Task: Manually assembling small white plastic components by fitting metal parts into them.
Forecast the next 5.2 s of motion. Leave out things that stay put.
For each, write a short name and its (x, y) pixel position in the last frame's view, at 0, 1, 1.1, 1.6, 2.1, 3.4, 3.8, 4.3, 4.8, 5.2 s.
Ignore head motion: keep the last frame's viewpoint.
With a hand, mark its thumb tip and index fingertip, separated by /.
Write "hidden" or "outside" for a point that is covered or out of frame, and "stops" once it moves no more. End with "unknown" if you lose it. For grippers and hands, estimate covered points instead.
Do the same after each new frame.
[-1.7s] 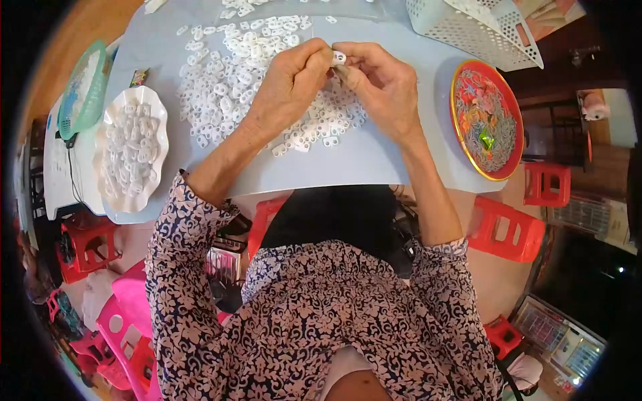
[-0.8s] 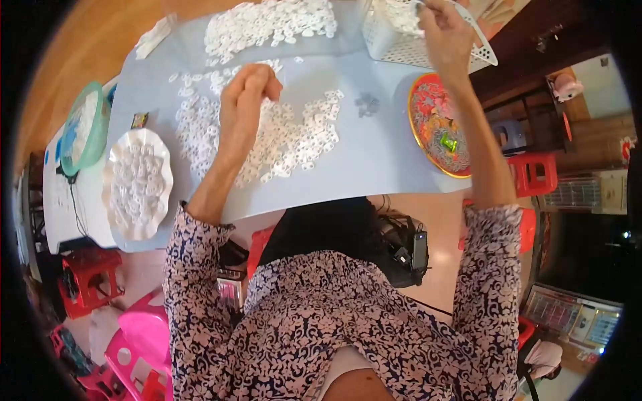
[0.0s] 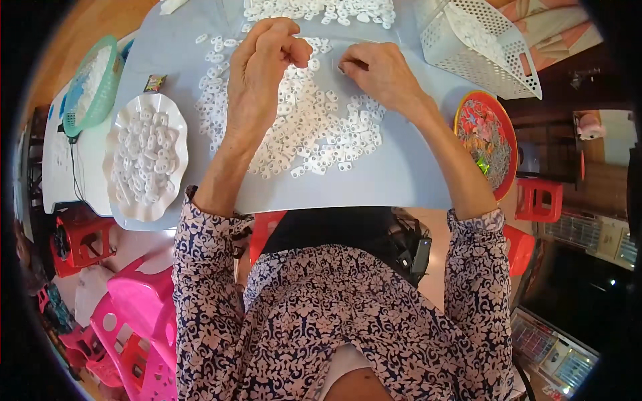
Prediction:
left hand: (278, 32)/(297, 33) (269, 39)/(284, 45) (273, 41)/(287, 48) (300, 54)/(308, 63) (267, 39)/(279, 35) (274, 38)/(286, 41) (296, 51)/(300, 68) (294, 53)/(302, 66) (301, 60)/(307, 73) (318, 73)/(322, 87)
right hand: (350, 65)/(347, 62) (342, 69)/(340, 65) (349, 70)/(346, 65) (349, 91)/(351, 82) (342, 60)/(343, 56) (314, 58)/(310, 58) (317, 60)/(318, 55) (341, 63)/(339, 57) (356, 86)/(352, 77) (358, 90)/(359, 83)

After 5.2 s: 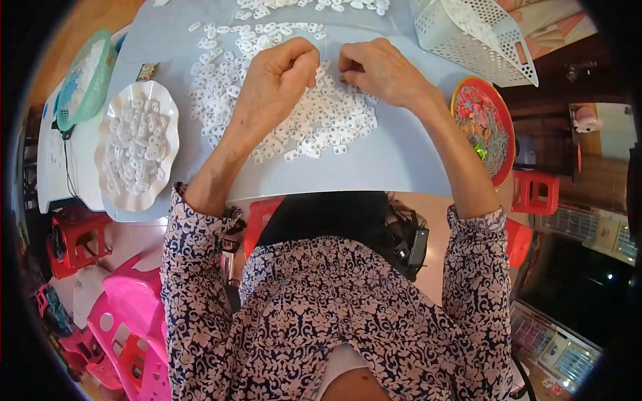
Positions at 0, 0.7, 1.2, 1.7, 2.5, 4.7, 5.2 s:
small white plastic base piece: hidden (330, 61) (327, 61) (326, 66) (326, 65) (335, 76) (327, 65)
left hand: (309, 55)/(313, 70) (318, 68)/(318, 77) (319, 68)/(318, 72) (318, 70)/(317, 72) (313, 63)/(320, 67) (325, 72)/(327, 79) (326, 71)/(331, 76)
right hand: (351, 75)/(351, 68) (335, 60)/(324, 51) (338, 62)/(330, 54) (338, 66)/(327, 54) (350, 62)/(341, 59) (342, 63)/(336, 61) (345, 64)/(341, 54)

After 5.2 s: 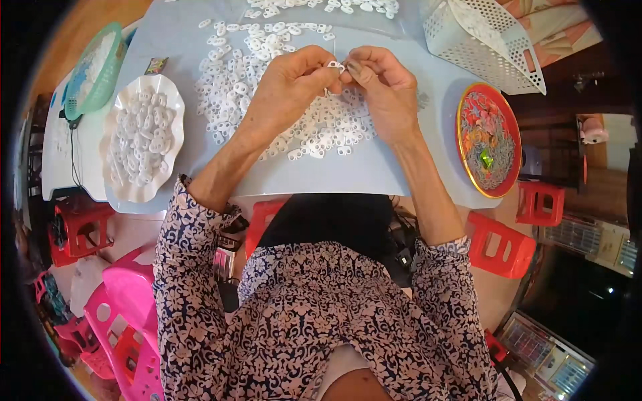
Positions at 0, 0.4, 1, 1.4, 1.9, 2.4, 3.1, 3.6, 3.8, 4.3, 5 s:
small white plastic base piece: (335, 66) (339, 73) (340, 74) (340, 73) (340, 72) (341, 71) (341, 66) (362, 55) (355, 55) stops
left hand: (334, 72)/(339, 78) (336, 77)/(338, 86) (334, 78)/(336, 89) (333, 82)/(330, 90) (334, 82)/(329, 89) (333, 81)/(332, 88) (332, 70)/(338, 78) (312, 54)/(311, 51) (321, 74)/(322, 68) (328, 82)/(326, 76) (336, 70)/(341, 69)
right hand: (353, 66)/(349, 56) (352, 66)/(353, 51) (350, 68)/(353, 53) (347, 71)/(349, 56) (346, 68)/(348, 75) (347, 68)/(348, 73) (347, 70)/(346, 69) (367, 58)/(363, 53) (363, 59)/(359, 55) (356, 64)/(352, 60) (364, 60)/(354, 57)

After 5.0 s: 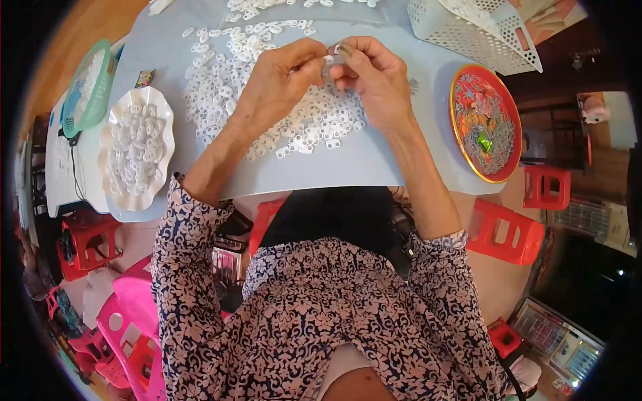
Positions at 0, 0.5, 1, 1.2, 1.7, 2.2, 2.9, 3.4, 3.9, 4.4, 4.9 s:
small white plastic base piece: (337, 48) (338, 49) (335, 58) (335, 57) (331, 60) (327, 57) (326, 56) (332, 54) (327, 61) (328, 65) (331, 67)
white oval plastic cover piece: (328, 60) (322, 51) (316, 49) (318, 50) (319, 50) (323, 49) (325, 52) (331, 51) (326, 55) (328, 59) (331, 64)
left hand: (319, 63)/(325, 62) (323, 59)/(326, 50) (309, 49)/(315, 40) (309, 51)/(318, 41) (309, 47)/(318, 41) (311, 46)/(320, 42) (315, 48)/(322, 46) (320, 51)/(322, 63) (316, 47)/(315, 66) (317, 52)/(315, 70) (320, 55)/(316, 77)
right hand: (347, 50)/(338, 48) (345, 53)/(337, 50) (334, 64)/(330, 52) (336, 63)/(331, 50) (331, 65)/(331, 47) (332, 67)/(333, 43) (331, 66)/(331, 44) (331, 62)/(333, 42) (321, 73)/(325, 45) (323, 75)/(323, 49) (318, 75)/(329, 60)

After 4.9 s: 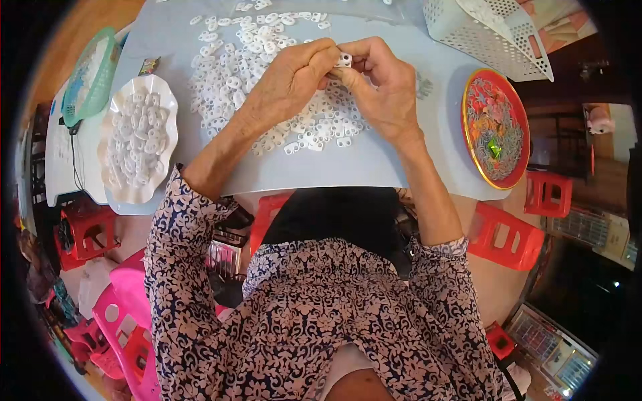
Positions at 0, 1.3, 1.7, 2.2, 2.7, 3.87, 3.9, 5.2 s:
small white plastic base piece: (344, 62) (340, 46) hidden hidden hidden hidden hidden hidden
white oval plastic cover piece: (344, 59) (340, 45) hidden hidden hidden hidden hidden hidden
small white plastic base piece: hidden hidden hidden hidden hidden (323, 38) (323, 39) (336, 52)
left hand: (334, 49)/(328, 72) (327, 64)/(322, 70) (313, 34)/(317, 46) (301, 25)/(312, 43) (298, 22)/(309, 39) (323, 43)/(328, 53) (323, 44)/(328, 54) (329, 56)/(332, 65)
right hand: (330, 70)/(343, 55) (355, 50)/(350, 46) outside (340, 49)/(332, 43) (332, 48)/(332, 42) (336, 38)/(334, 42) (336, 39)/(334, 43) (401, 68)/(402, 65)

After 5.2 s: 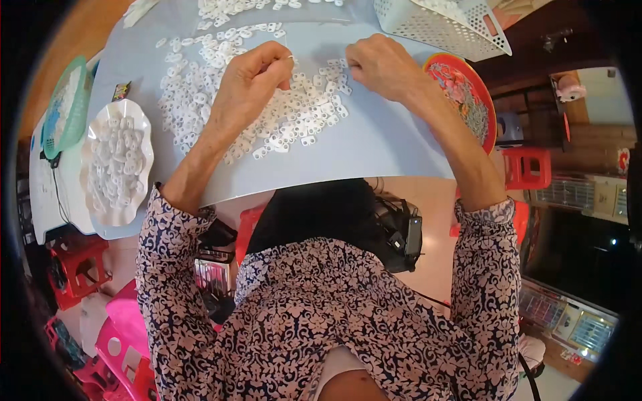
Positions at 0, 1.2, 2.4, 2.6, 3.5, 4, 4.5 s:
small white plastic base piece: (291, 57) (294, 63) (297, 63) (299, 62) (302, 56) (300, 56) (304, 51)
left hand: (285, 62)/(288, 70) (289, 64)/(289, 76) (291, 67)/(295, 77) (295, 67)/(299, 77) (234, 42)/(233, 47) (277, 68)/(272, 63) (284, 66)/(288, 65)
right hand: (357, 64)/(358, 62) (305, 56)/(301, 46) (306, 53)/(302, 62) (306, 54)/(304, 64) (308, 54)/(303, 56) (306, 56)/(299, 55) (312, 51)/(299, 48)

